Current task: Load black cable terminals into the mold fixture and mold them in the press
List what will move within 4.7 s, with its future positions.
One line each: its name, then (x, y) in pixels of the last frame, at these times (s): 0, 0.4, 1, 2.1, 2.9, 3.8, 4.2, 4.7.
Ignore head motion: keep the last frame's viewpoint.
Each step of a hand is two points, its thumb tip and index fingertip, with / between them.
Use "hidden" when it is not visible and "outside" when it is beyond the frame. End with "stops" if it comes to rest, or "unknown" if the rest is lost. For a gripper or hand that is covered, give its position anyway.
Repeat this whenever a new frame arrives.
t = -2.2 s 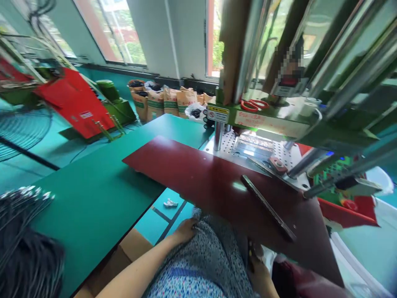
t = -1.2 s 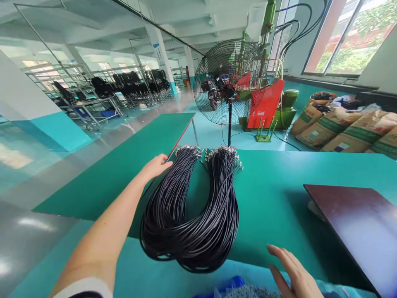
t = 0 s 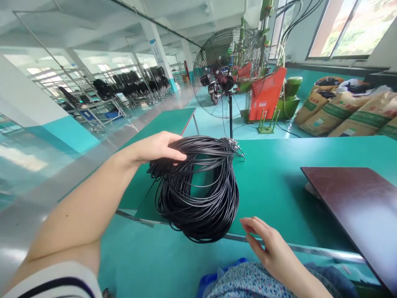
bundle of black cables with metal terminals: (189, 149) (206, 171) (217, 192) (216, 190) (203, 143) (215, 175) (218, 193) (212, 206)
left hand: (187, 156)/(188, 155) (197, 188)/(195, 181) (200, 212)/(206, 194) (195, 207)/(205, 194) (195, 161)/(201, 147) (203, 186)/(209, 172) (199, 199)/(208, 189) (181, 224)/(197, 208)
right hand: (247, 232)/(238, 224) (234, 188)/(223, 190) (234, 173)/(234, 174) (226, 200)/(225, 189) (245, 177)/(229, 178) (222, 192)/(218, 177) (248, 179)/(236, 184) (223, 157)/(215, 161)

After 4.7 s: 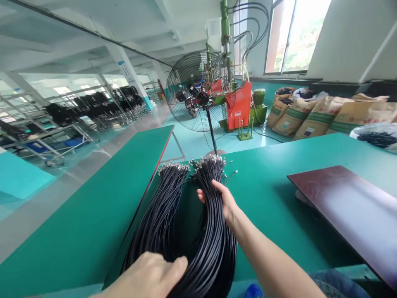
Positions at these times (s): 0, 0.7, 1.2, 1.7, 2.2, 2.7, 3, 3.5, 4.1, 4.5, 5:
bundle of black cables with metal terminals: (208, 248) (254, 215) (304, 253) (331, 269) (322, 262) (315, 258) (299, 247) (310, 265) (337, 282) (348, 292) (329, 279)
left hand: outside/(189, 265) (214, 194)/(242, 170) outside/(392, 234) (396, 260)/(360, 229) (359, 230)/(336, 211) (340, 217)/(318, 200) (305, 195)/(294, 191) (356, 236)/(336, 223) (390, 293)/(371, 237) outside/(371, 251) (379, 271)/(350, 237)
right hand: (210, 182)/(203, 188) (245, 231)/(240, 212) (269, 276)/(267, 256) unknown

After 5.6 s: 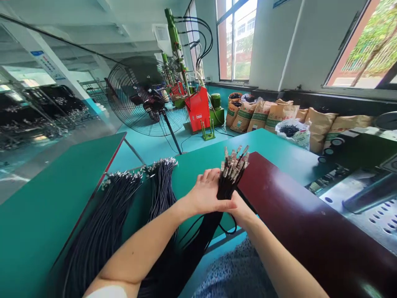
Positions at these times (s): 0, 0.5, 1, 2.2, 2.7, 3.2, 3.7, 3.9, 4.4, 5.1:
bundle of black cables with metal terminals: (208, 228) (217, 227) (232, 224) (261, 238) (264, 231) (256, 229) (249, 227) (244, 219) (242, 215) (249, 217)
left hand: (238, 206)/(230, 177) (187, 229)/(184, 239) unknown
right hand: (213, 203)/(211, 183) (251, 200)/(251, 181) (306, 184)/(311, 175) (299, 213)/(300, 197) (272, 203)/(275, 191) (266, 202)/(267, 187) (274, 189)/(273, 192) (276, 184)/(280, 196) (262, 193)/(264, 203) (280, 187)/(278, 180)

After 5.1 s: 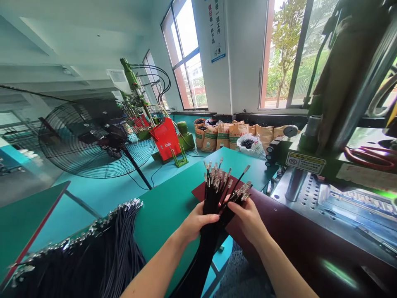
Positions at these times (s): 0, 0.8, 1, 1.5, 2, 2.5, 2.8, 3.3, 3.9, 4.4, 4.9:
bundle of black cables with metal terminals: (210, 240) (206, 248) (206, 247) (208, 247) (206, 248) (205, 247) (205, 244) (204, 253) (212, 253) (212, 252) (216, 253)
left hand: (220, 218)/(221, 205) (223, 214)/(224, 205) (225, 215)/(227, 197) (225, 217)/(228, 199) (224, 218)/(225, 208) (213, 217)/(218, 202) (210, 208)/(211, 198) (218, 210)/(216, 199) (223, 210)/(221, 211) (224, 204)/(226, 206) (225, 224)/(226, 229)
right hand: (228, 201)/(228, 194) (219, 210)/(220, 206) (222, 199)/(221, 197) (223, 202)/(222, 198) unknown

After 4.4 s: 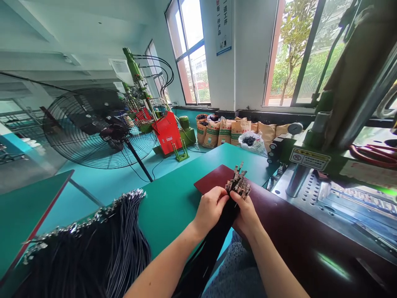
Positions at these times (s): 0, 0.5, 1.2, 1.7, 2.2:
bundle of black cables with metal terminals: (216, 238) (219, 239) (224, 239) (220, 238) (211, 241)
left hand: (228, 195)/(230, 197) (228, 214)/(229, 219) (241, 182)/(243, 183) (249, 184)/(245, 185) (230, 196)/(231, 200)
right hand: (231, 191)/(229, 185) (230, 201)/(232, 195) (239, 216)/(235, 207) (235, 216)/(231, 205) (234, 206)/(236, 193)

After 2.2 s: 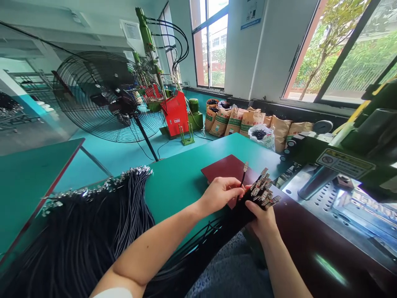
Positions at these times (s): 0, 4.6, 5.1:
bundle of black cables with metal terminals: (220, 232) (206, 184) (277, 187)
left hand: (247, 190)/(245, 195) (135, 200)/(139, 181) (183, 123)/(185, 121)

